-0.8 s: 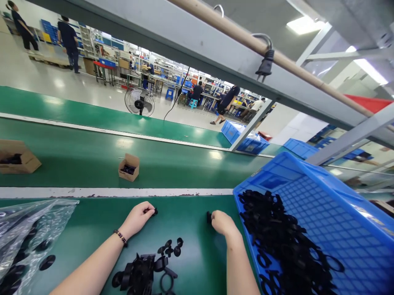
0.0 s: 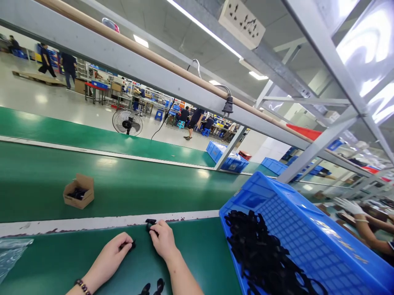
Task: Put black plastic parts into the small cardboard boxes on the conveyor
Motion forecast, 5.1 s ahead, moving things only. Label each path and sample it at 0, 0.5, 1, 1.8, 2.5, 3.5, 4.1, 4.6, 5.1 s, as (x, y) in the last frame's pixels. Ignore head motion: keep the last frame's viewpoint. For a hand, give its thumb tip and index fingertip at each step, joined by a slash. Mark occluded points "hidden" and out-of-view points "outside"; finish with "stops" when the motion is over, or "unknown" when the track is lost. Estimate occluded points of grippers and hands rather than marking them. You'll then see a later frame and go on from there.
small black plastic knob: (132, 244) (131, 240) (132, 248) (133, 243) (136, 250) (127, 253) stops
handful of black ring clamps: hidden hidden hidden hidden hidden outside (241, 288) (171, 266) (172, 261)
black plastic ring clamp: hidden hidden hidden hidden hidden hidden hidden outside (202, 280)
left hand: (133, 242)/(131, 249) (130, 240)/(131, 241) (133, 236)/(130, 248) (134, 244)/(131, 248) (135, 251)/(133, 252) (127, 254)/(123, 259) stops
right hand: (153, 231)/(149, 230) (147, 233)/(142, 230) (137, 241)/(135, 246) (140, 240)/(134, 243) (143, 244)/(139, 237) (251, 294)/outside (235, 291)/(243, 290) outside/(171, 268) (212, 276)/(219, 267)

